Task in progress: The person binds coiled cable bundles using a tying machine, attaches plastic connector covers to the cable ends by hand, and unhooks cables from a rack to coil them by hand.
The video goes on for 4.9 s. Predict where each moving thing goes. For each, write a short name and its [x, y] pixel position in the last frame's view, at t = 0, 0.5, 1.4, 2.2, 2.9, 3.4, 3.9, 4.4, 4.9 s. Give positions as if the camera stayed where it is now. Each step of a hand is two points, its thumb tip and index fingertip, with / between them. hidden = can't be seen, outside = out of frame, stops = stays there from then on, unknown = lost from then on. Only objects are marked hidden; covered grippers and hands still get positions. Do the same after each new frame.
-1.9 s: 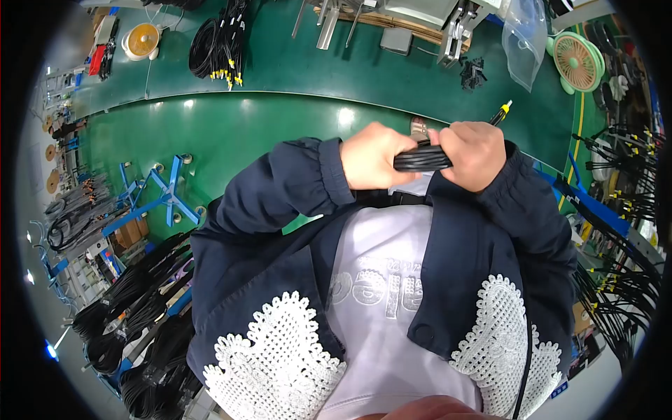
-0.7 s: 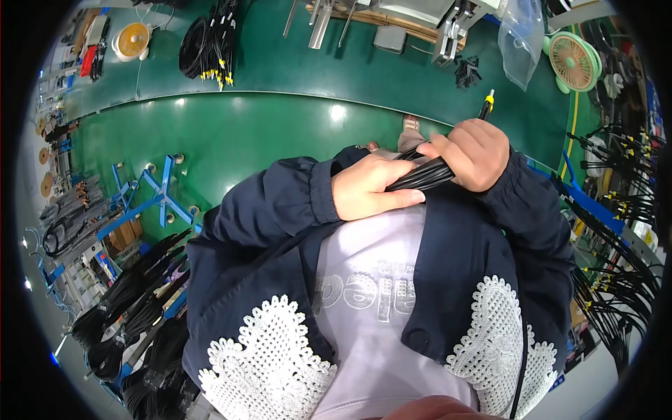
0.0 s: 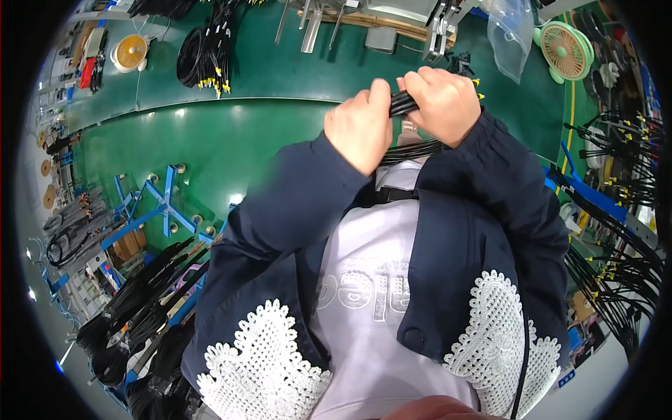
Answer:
left hand: [385, 113]/[380, 100] [401, 79]/[389, 79] [419, 78]/[410, 77] [439, 62]/[434, 57] [448, 54]/[438, 51] [439, 51]/[432, 49] [432, 34]/[426, 36] [433, 29]/[429, 29] [431, 30]/[429, 31]
right hand: [409, 95]/[415, 88] [424, 61]/[426, 56] [446, 85]/[453, 76] [470, 78]/[466, 74] [471, 61]/[467, 50] [464, 55]/[472, 54] [456, 39]/[459, 40] [453, 33]/[454, 34] [451, 31]/[452, 32]

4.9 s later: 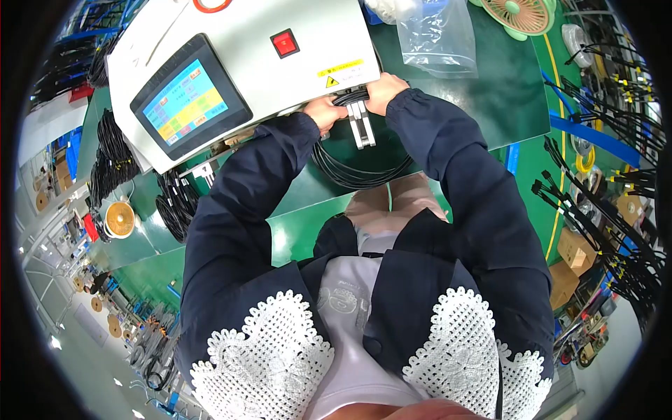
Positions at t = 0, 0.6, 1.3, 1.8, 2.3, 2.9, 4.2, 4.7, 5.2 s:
left hand: [347, 112]/[346, 110] [347, 132]/[347, 128] [359, 254]/[355, 251] [367, 250]/[363, 248] [365, 243]/[362, 240] [355, 254]/[349, 242] [348, 288]/[339, 279] [365, 282]/[356, 266] [359, 279]/[359, 264]
right hand: [369, 98]/[372, 92] [373, 122]/[383, 116] [363, 130]/[372, 128] [362, 125]/[372, 119] [366, 156]/[376, 152] outside [348, 285]/[340, 276] [378, 275]/[367, 263] [378, 275]/[369, 262]

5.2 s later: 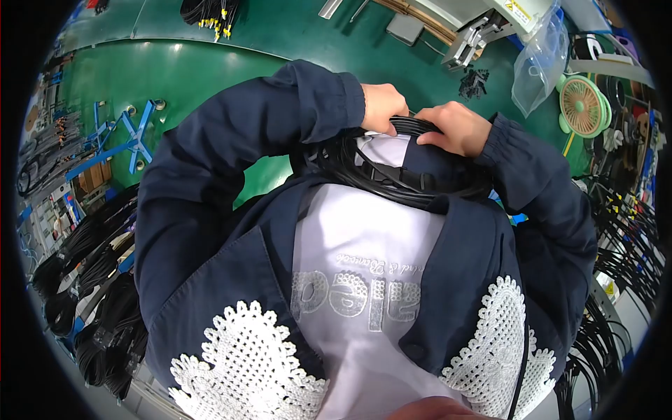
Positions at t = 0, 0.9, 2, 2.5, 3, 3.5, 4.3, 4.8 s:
left hand: [390, 134]/[399, 122] [388, 105]/[389, 105] [253, 236]/[289, 202] [313, 233]/[352, 183] [296, 207]/[335, 187] [291, 181]/[341, 170] [336, 177]/[346, 153] [347, 173]/[345, 160]
right hand: [422, 140]/[420, 123] [438, 115]/[432, 98] [326, 53]/[337, 64] [378, 117]/[352, 74] [374, 140]/[349, 119] [347, 196]/[302, 148] [374, 168]/[345, 141] [366, 145]/[354, 132]

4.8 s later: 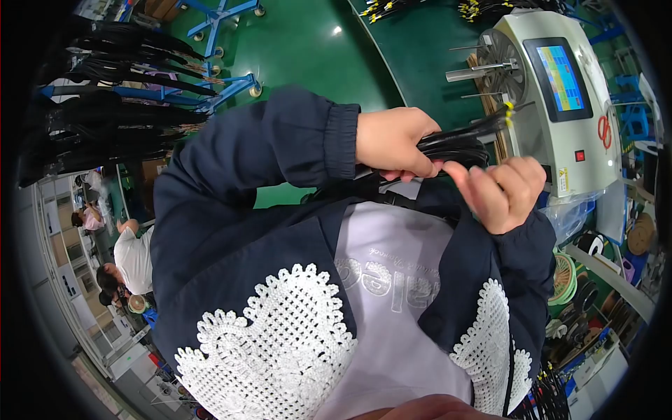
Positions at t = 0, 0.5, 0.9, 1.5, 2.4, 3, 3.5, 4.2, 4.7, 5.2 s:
left hand: [436, 175]/[434, 168] [432, 173]/[429, 162] [467, 135]/[462, 121] [517, 167]/[504, 152] [498, 189]/[494, 180] [502, 189]/[502, 179] [498, 190]/[498, 183] [512, 187]/[510, 183] [517, 166]/[515, 158] [511, 167]/[513, 161]
right hand: [458, 170]/[470, 158] [460, 150]/[456, 124] [487, 143]/[495, 133] [537, 162]/[547, 163] [532, 204]/[540, 209] [516, 207]/[518, 217] [504, 201]/[515, 204] [518, 207]/[521, 211] [521, 191]/[520, 193] [516, 194]/[513, 196]

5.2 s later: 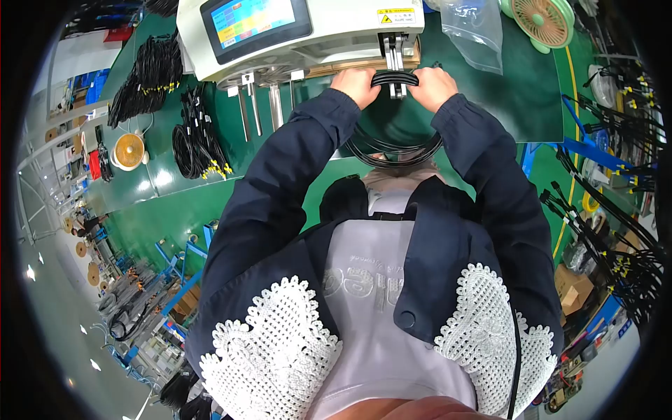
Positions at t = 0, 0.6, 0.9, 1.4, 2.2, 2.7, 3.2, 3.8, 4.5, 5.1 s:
left hand: [377, 85]/[370, 79] [382, 74]/[376, 71] [383, 68]/[377, 66] [380, 63]/[375, 60] [380, 62]/[376, 59] [378, 116]/[368, 109] [325, 213]/[311, 215] [273, 207]/[283, 221] [418, 198]/[406, 190] [413, 168]/[386, 176]
right hand: [412, 84]/[416, 83] [415, 75]/[420, 73] [413, 68]/[419, 66] [410, 62]/[416, 61] [408, 60]/[415, 59] [426, 112]/[432, 112] [376, 211]/[345, 205] [383, 232]/[388, 181] [444, 206]/[442, 198] [422, 145]/[416, 137]

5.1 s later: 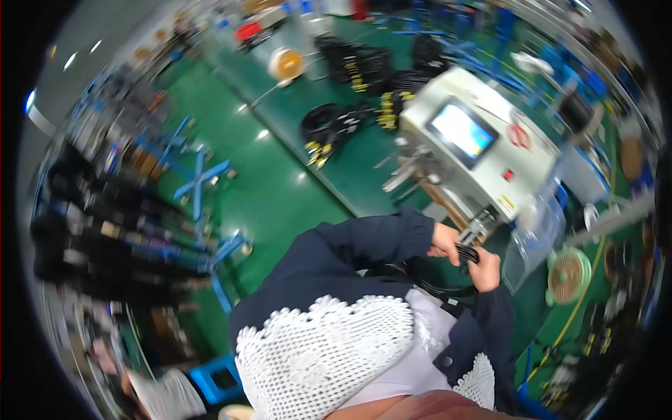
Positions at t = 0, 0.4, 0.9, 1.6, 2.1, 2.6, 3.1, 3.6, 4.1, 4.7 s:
left hand: [455, 265]/[441, 255] [454, 252]/[460, 243] [455, 257]/[452, 248] [465, 241]/[464, 236] [469, 222]/[465, 216] [466, 221]/[464, 214] [465, 223]/[461, 220] [443, 254]/[443, 216] [341, 203]/[345, 204] [269, 110]/[270, 111]
right hand: [469, 259]/[470, 253] [467, 262]/[471, 256] [470, 260]/[473, 260] [480, 246]/[480, 247] [483, 237]/[479, 241] [481, 236]/[477, 242] [474, 238]/[474, 241] [475, 268]/[476, 257] [419, 203]/[416, 199] [311, 180]/[313, 177]

